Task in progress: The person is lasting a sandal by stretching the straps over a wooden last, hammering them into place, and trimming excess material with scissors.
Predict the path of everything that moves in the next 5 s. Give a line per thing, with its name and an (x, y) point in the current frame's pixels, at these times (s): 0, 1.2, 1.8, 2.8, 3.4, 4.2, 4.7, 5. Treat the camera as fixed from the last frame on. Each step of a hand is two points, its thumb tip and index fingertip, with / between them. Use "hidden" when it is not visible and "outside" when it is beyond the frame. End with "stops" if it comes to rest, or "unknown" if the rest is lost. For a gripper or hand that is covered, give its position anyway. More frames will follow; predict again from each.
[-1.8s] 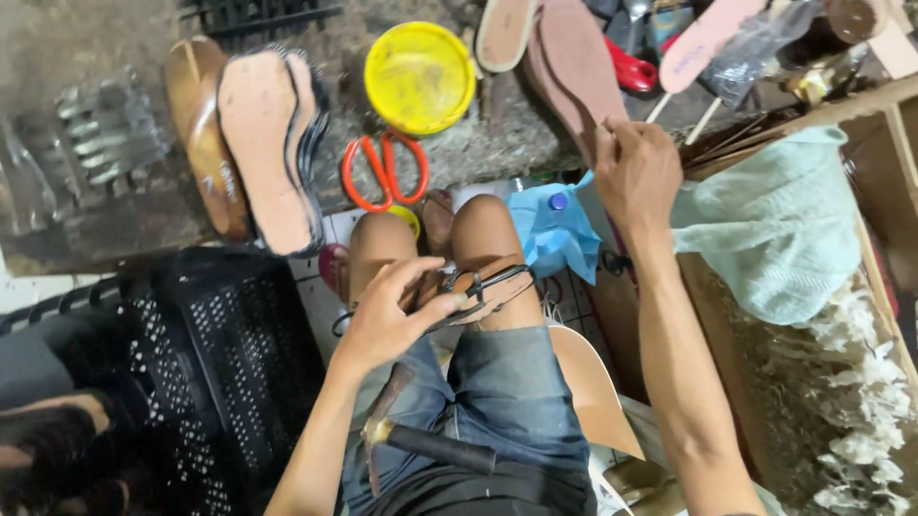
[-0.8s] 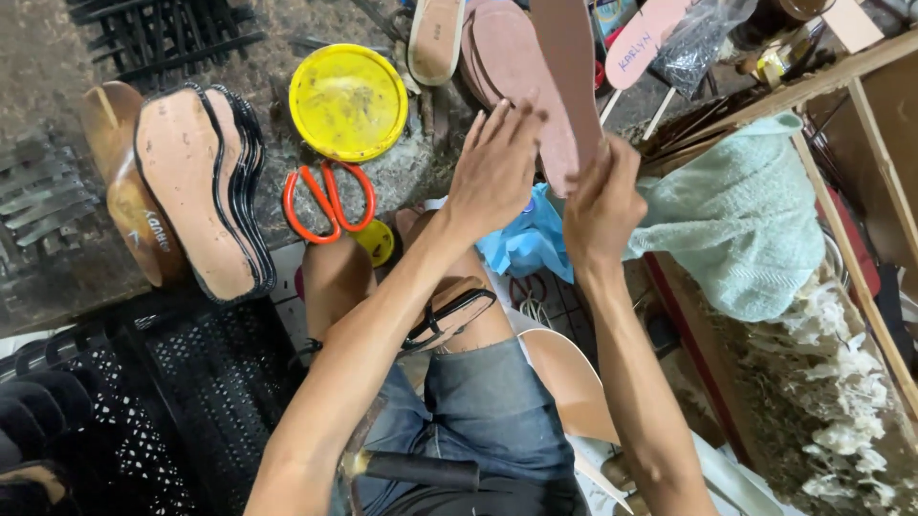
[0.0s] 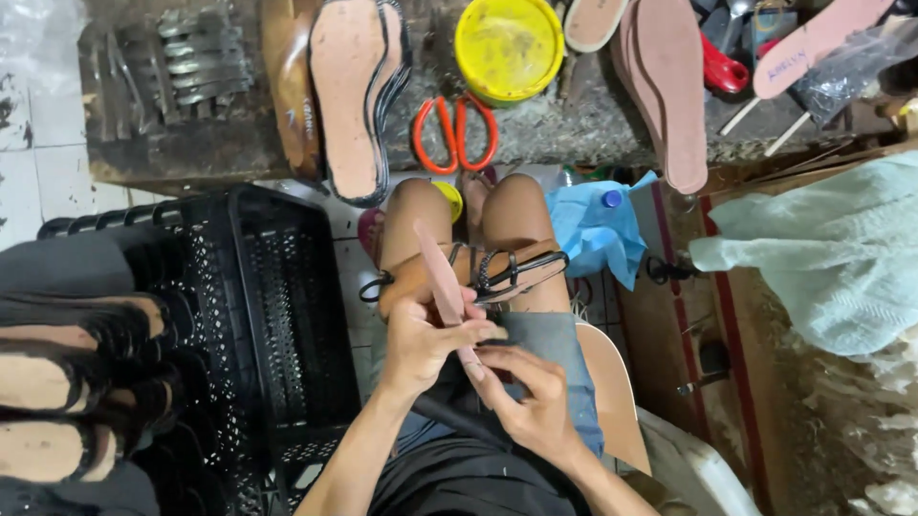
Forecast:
black strappy sandal: (495, 281) (455, 293) (465, 238) (456, 242) (420, 266) (466, 254) stops
wooden shoe last: (470, 272) (449, 277) (469, 233) (460, 241) (409, 271) hidden hidden (385, 287)
pink insole: (448, 294) (451, 269) (430, 261) (420, 250) (428, 235) (437, 241) (425, 245) (432, 236)
black-handled hammer: (445, 413) (445, 413) (445, 413) (445, 413) (445, 413) (407, 400) (578, 315) (564, 257)
left hand: (490, 328)/(475, 299) (427, 335)/(365, 285) (405, 299)/(364, 247) (382, 276)/(374, 251) (378, 269)/(375, 254) (400, 243)/(413, 209) (392, 234)/(400, 213) (398, 235)/(405, 212)
right hand: (475, 370)/(473, 362) (475, 317)/(488, 260) (474, 280)/(465, 231) (460, 271)/(450, 220) (377, 248)/(355, 205) (416, 412)/(397, 375) (557, 336)/(545, 327) (523, 273)/(528, 301)

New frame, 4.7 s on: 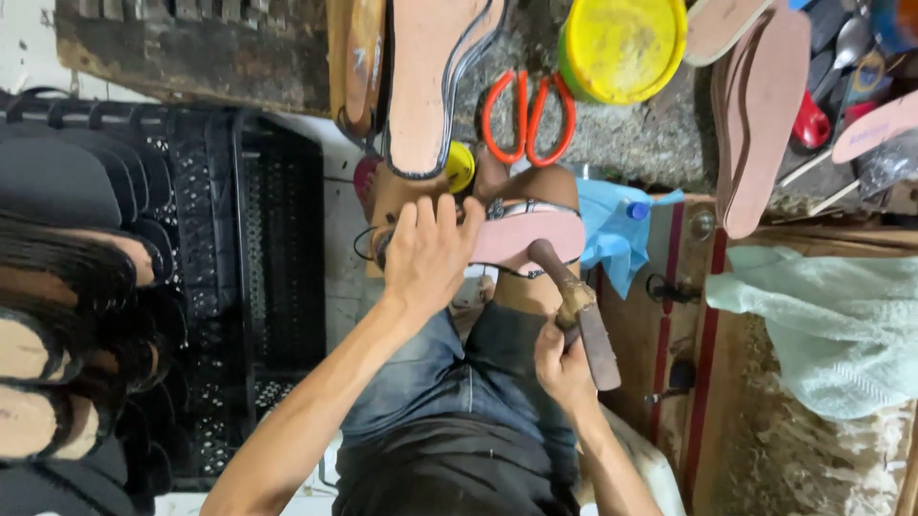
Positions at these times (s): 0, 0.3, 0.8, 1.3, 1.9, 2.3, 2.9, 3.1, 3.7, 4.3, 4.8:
black strappy sandal: (488, 234) (495, 226) (500, 226) (505, 226) (497, 225) (502, 226) (498, 275) (481, 270) (478, 242) (477, 244) (499, 278)
wooden shoe last: hidden (386, 236) hidden hidden hidden (396, 235) (470, 273) hidden hidden hidden (487, 273)
pink insole: (491, 239) (498, 230) (502, 233) (507, 231) (500, 232) (504, 232) (515, 276) (484, 270) (480, 240) (481, 241) (512, 291)
black-handled hammer: (577, 308) (591, 258) (623, 296) (649, 356) (588, 276) (607, 299) (586, 376) (554, 405) (527, 325) (527, 333) (617, 343)
left hand: (453, 218)/(472, 199) (458, 218)/(476, 198) (457, 223)/(483, 197) (461, 218)/(485, 196) (448, 242)/(481, 198) (453, 233)/(486, 200) (496, 302)/(485, 234) (478, 281)/(463, 243) (481, 267)/(455, 228) (481, 270)/(452, 230) (501, 302)/(494, 236)
right hand: (565, 333)/(556, 322) (571, 281)/(564, 307) (601, 311)/(588, 305) (610, 332)/(580, 343) (566, 287)/(565, 336) (601, 294)/(579, 327) (556, 362)/(570, 339) (522, 386)/(531, 369) (504, 291)/(506, 282) (501, 301)/(506, 294) (572, 320)/(575, 297)

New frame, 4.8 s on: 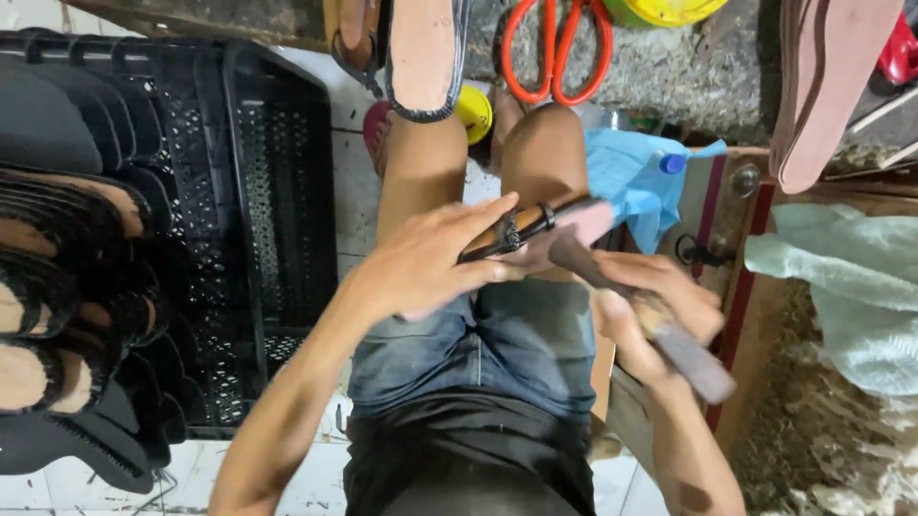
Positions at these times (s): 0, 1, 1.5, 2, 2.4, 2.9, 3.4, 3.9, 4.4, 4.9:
black strappy sandal: (514, 238) (471, 192) (452, 189) (448, 182) (447, 184) (460, 184) (483, 201) (482, 218) (482, 198) (486, 194)
wooden shoe last: (499, 232) (470, 166) (451, 166) (443, 171) (434, 176) (458, 175) (469, 175) (472, 188) (465, 178) (470, 175)
pink insole: (528, 254) (473, 202) (454, 199) (446, 201) (428, 210) (464, 200) (487, 205) (486, 224) (483, 208) (487, 204)
black-handled hammer: (643, 312) (533, 175) (494, 169) (374, 172) (397, 193) (379, 211) (466, 331) (421, 303) (527, 268) (520, 271)
left hand: (515, 266)/(508, 190) (436, 223)/(403, 169) (425, 219)/(395, 173) (428, 230)/(398, 182) (425, 226)/(396, 182) (434, 232)/(401, 183) (457, 234)/(458, 183) (467, 254)/(480, 181) (424, 236)/(434, 179) (414, 239)/(417, 189)
right hand: (595, 287)/(600, 261) (525, 204)/(522, 195) (502, 208)/(495, 194) (412, 217)/(408, 211) (444, 226)/(430, 207) (428, 211)/(428, 209) (481, 333)/(505, 316) (428, 275)/(454, 301) (542, 271)/(532, 259) (529, 264)/(511, 299)

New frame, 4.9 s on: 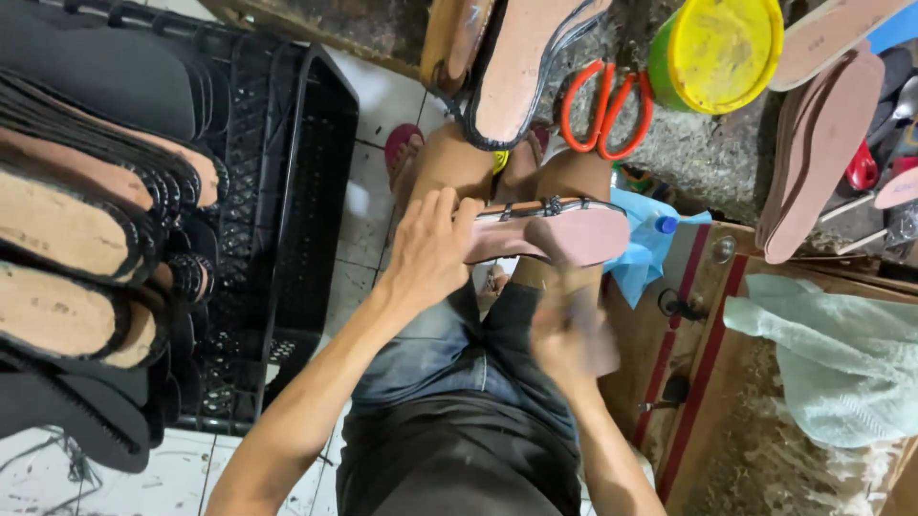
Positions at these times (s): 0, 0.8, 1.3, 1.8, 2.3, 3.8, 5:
black strappy sandal: (531, 226) (551, 228) (547, 231) (540, 284) (491, 296) (540, 340) (502, 331)
wooden shoe last: (519, 208) (440, 225) (443, 221) (551, 263) (463, 267) (535, 301) (506, 304)
pink insole: (531, 235) (553, 231) (549, 234) (553, 291) (497, 305) (547, 350) (502, 349)
black-handled hammer: (571, 294) (630, 307) (529, 362) (534, 397) stops
orange-handled scissors: (608, 95) (608, 95) (608, 95) (606, 99) (624, 241) (620, 376) (606, 389)
left hand: (455, 257)/(474, 212) (512, 210)/(542, 195) (519, 233)/(547, 190) (553, 307)/(555, 249) (508, 317)/(482, 252) (566, 368)/(538, 294) (537, 368)/(533, 300)
right hand: (562, 293)/(538, 323) (605, 296)/(586, 307) (509, 374)/(509, 359) (604, 125)/(629, 118) (617, 248)/(628, 258) (640, 426)/(603, 389) (596, 425)/(618, 395)

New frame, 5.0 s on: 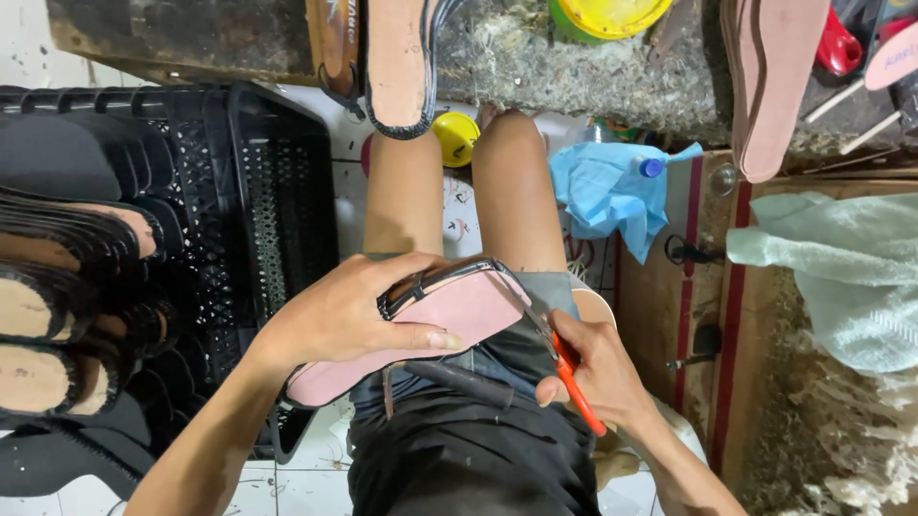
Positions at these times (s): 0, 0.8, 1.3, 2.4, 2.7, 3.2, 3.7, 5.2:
black strappy sandal: (416, 312) (421, 321) (399, 305) (472, 224) (463, 218) (469, 216) (472, 214) (470, 209)
wooden shoe last: (416, 284) (419, 303) (400, 285) (356, 244) (346, 234) (361, 223) stops
pink insole: (419, 330) (418, 346) (394, 326) (478, 225) (466, 218) (472, 216) (475, 214) (473, 208)
black-handled hammer: (438, 374) (438, 374) (438, 374) (409, 357) (470, 321) (591, 252) (637, 237) (615, 318)
orange-handled scissors: (556, 351) (549, 354) (570, 331) (524, 50) stops
left hand: (450, 343)/(454, 274) (455, 357)/(466, 286) (442, 338)/(452, 279) (499, 242)/(476, 189) (438, 232)/(464, 162) (437, 224)/(468, 168) (438, 222)/(473, 161) (439, 228)/(473, 162)
right hand: (538, 390)/(578, 356) (522, 403)/(553, 344) (545, 347)/(579, 331) (419, 391)/(425, 347) (477, 367)/(474, 326) (563, 282)/(561, 293) (608, 258)/(587, 290) (581, 326)/(572, 308)

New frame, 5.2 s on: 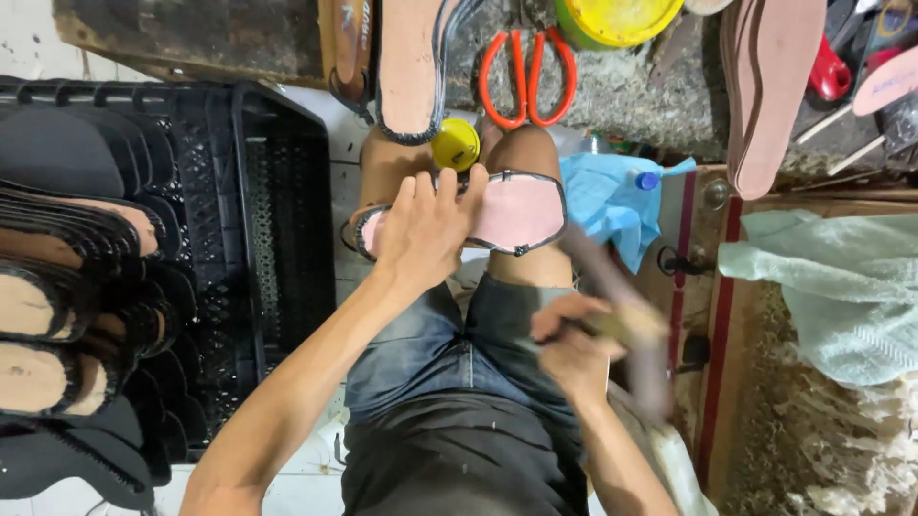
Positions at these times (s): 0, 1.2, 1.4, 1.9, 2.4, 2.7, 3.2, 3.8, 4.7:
black strappy sandal: (470, 215) (441, 264) (420, 265) (368, 233) (144, 200) (352, 251) (510, 252) (501, 332) hidden
wooden shoe last: (359, 222) (448, 258) (427, 264) (414, 269) (443, 281) (493, 267) (458, 262) (458, 262) (503, 273)
black-handled hammer: (614, 324) (435, 422) (435, 422) (435, 422) (435, 422) (435, 422) (435, 422) (435, 422) hidden
left hand: (438, 233)/(476, 170) (487, 341)/(465, 259) (475, 325)/(463, 262) (442, 312)/(394, 230) (166, 269)/(215, 178) (296, 282)/(394, 234) (495, 367)/(498, 367) (408, 333)/(399, 331) (536, 234)/(529, 238)
right hand: (578, 333)/(568, 315) (466, 347)/(501, 299) (446, 359)/(486, 297) (444, 371)/(487, 310) (485, 360)/(500, 301) (472, 351)/(477, 307) (513, 393)/(515, 362) (615, 301)/(595, 313) outside

